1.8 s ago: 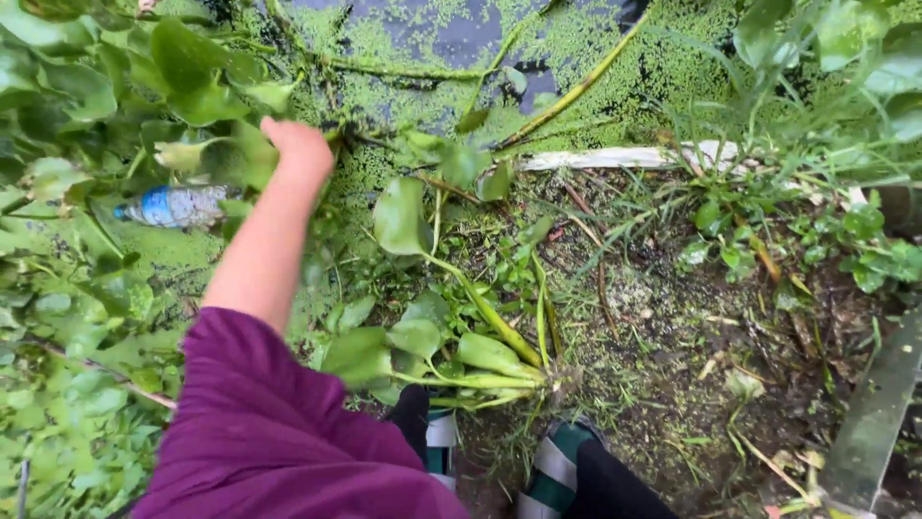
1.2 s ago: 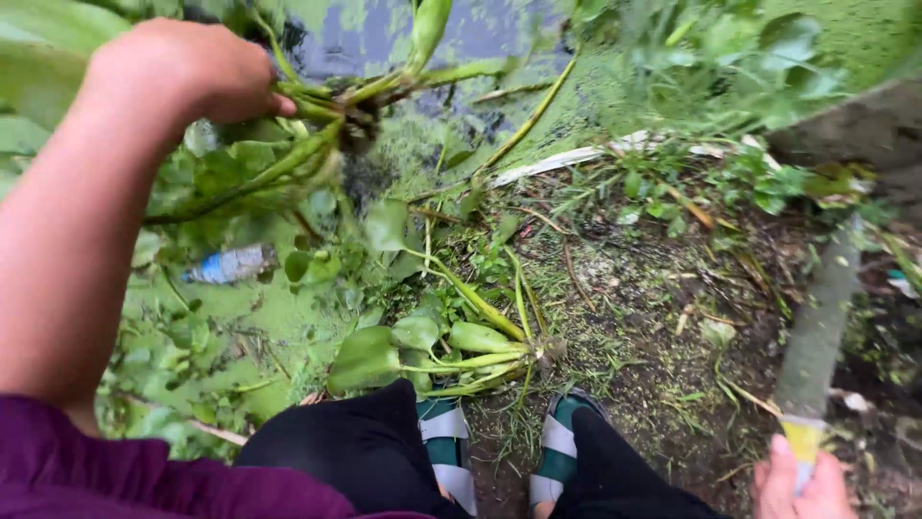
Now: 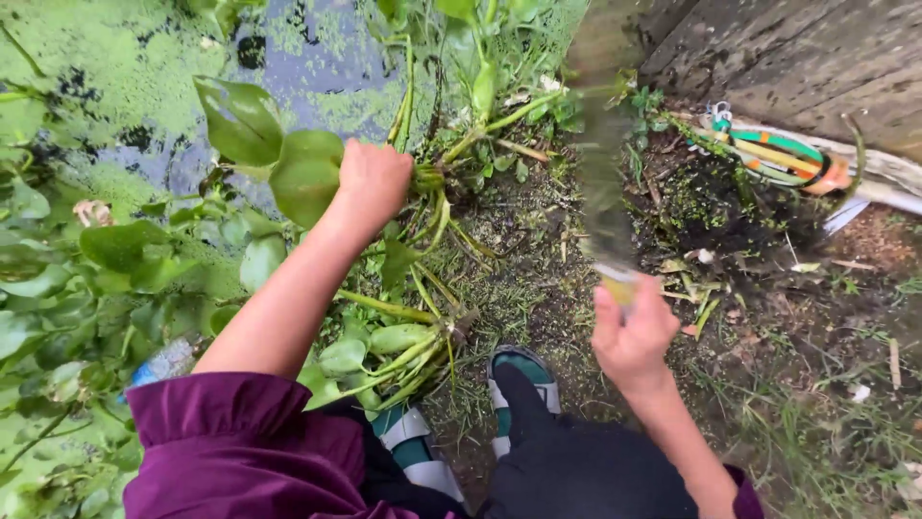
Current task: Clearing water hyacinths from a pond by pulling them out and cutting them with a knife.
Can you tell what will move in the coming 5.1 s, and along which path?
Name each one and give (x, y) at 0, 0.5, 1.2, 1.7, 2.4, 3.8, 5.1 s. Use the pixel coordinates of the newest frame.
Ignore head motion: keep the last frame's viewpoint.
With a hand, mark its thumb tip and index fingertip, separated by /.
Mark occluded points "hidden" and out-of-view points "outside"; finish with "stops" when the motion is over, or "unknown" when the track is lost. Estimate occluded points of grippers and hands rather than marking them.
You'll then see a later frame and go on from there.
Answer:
large knife with yellow and white handle: (608, 195) (594, 201) (840, 331) (775, 305) (710, 283) (743, 359) (757, 342)
large water hyacinth with broad leaves: (360, 176) (344, 174) (815, 148) (694, 197) (611, 197) (681, 232) (418, 331)
left hand: (396, 176)/(394, 183) (372, 169)/(372, 180) (742, 206)/(737, 115) (680, 196)/(651, 138) (631, 178)/(611, 176) (715, 246)/(712, 229) (658, 341)/(662, 255)
right hand: (602, 286)/(602, 284) (604, 274)/(612, 279) (790, 385)/(774, 402) (734, 383)/(722, 388) (702, 374)/(693, 383) (728, 403)/(731, 425) (735, 425)/(728, 434)

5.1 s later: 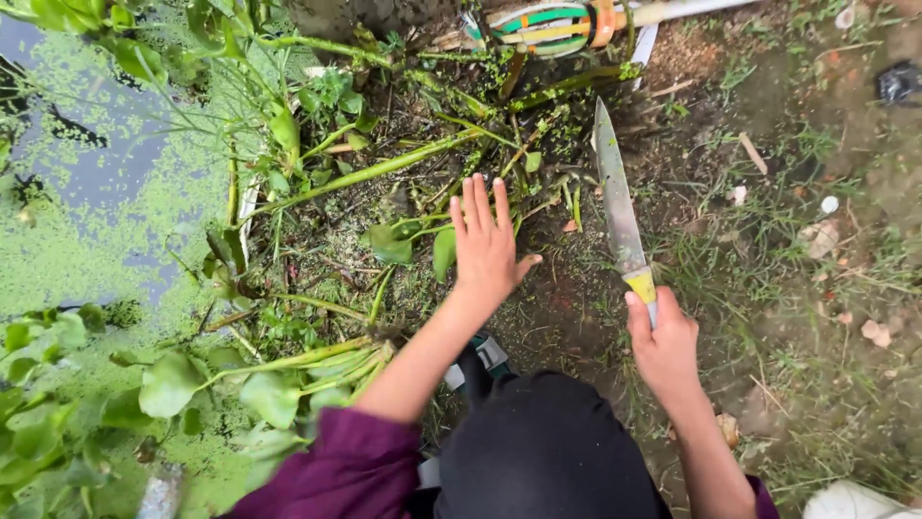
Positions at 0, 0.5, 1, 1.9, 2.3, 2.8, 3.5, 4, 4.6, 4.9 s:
large knife with yellow and white handle: (621, 213) (601, 206) (546, 212) (667, 211) (710, 185) (686, 193) (612, 195) (611, 208) outside (611, 173)
small water hyacinth with round leaves: (425, 235) (399, 200) (338, 92) (473, 152) (322, 349) hidden hidden hidden hidden hidden
long water hyacinth stalks with brown stem: (396, 163) (396, 163) (396, 163) (396, 163) (396, 163) (396, 163) (404, 153) (403, 159) (479, 96) (521, 126)
left hand: (537, 262)/(495, 187) (430, 210)/(426, 206) (390, 117)/(385, 132) (541, 169)/(501, 165) (373, 365)/(357, 340) (555, 156)/(561, 109) (457, 187)/(415, 142) (435, 178)/(421, 148) (460, 131)/(468, 106) (491, 157)/(503, 116)
right hand: (635, 297)/(637, 306) (635, 288)/(640, 293) (578, 277)/(591, 268) (671, 286)/(681, 298) (695, 282)/(693, 300) (669, 284)/(657, 293) (626, 279)/(623, 294) (627, 290)/(626, 301) outside (614, 257)/(621, 262)

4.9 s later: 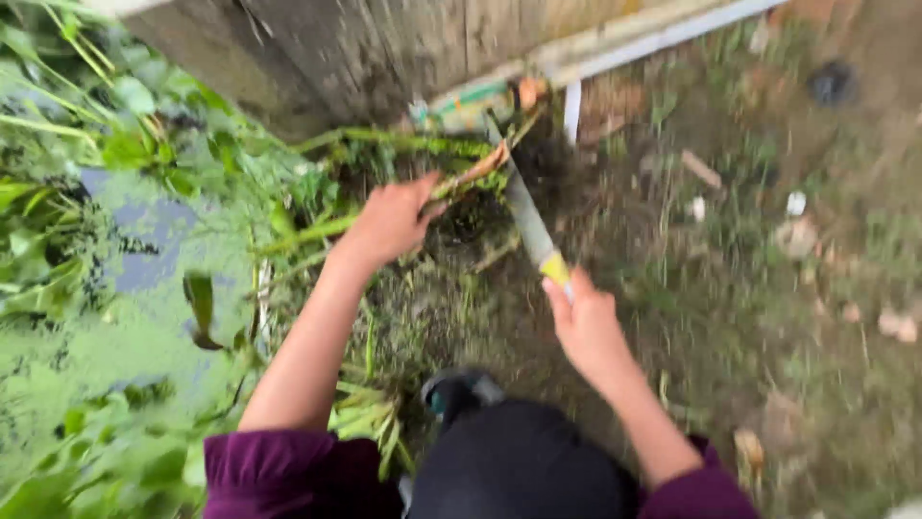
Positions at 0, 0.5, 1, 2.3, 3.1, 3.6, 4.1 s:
large knife with yellow and white handle: (529, 216) (528, 210) (512, 245) (516, 251) (496, 269) (470, 307) (534, 225)
long water hyacinth stalks with brown stem: (403, 202) (403, 198) (430, 187) (385, 171) (390, 167) (211, 233) (226, 378)
left hand: (427, 221)/(433, 186) (433, 208)/(432, 183) (452, 195)/(445, 156) (368, 182)/(391, 136) (362, 191)/(392, 129) (196, 249)/(209, 212) (236, 375)/(242, 357)
right hand: (544, 289)/(559, 292) (561, 269)/(553, 286) (529, 291)/(534, 301) (540, 306)/(550, 312) (524, 316)/(533, 319) (506, 343)/(520, 329) (561, 280)/(583, 285)

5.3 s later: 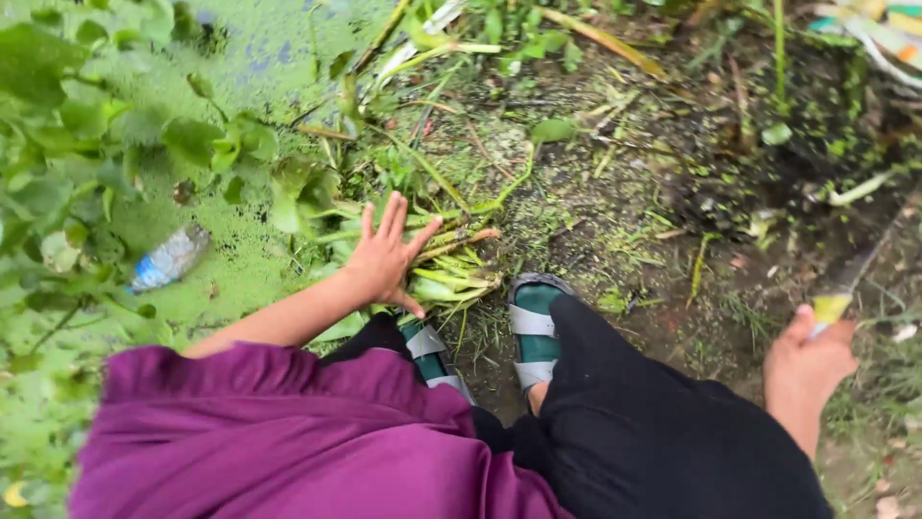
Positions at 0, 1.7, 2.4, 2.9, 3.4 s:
large knife with yellow and white handle: (857, 274) outside outside hidden hidden
water hyacinth bunch with thick pale stalks: (425, 267) (375, 269) (225, 249) outside (129, 354)
long water hyacinth stalks with brown stem: (396, 242) (358, 258) (178, 209) hidden hidden
left hand: (430, 318)/(438, 214) (391, 266)/(391, 206) (262, 256)/(194, 199) outside (103, 324)/(218, 316)
right hand: (810, 309)/(816, 324) outside outside unknown

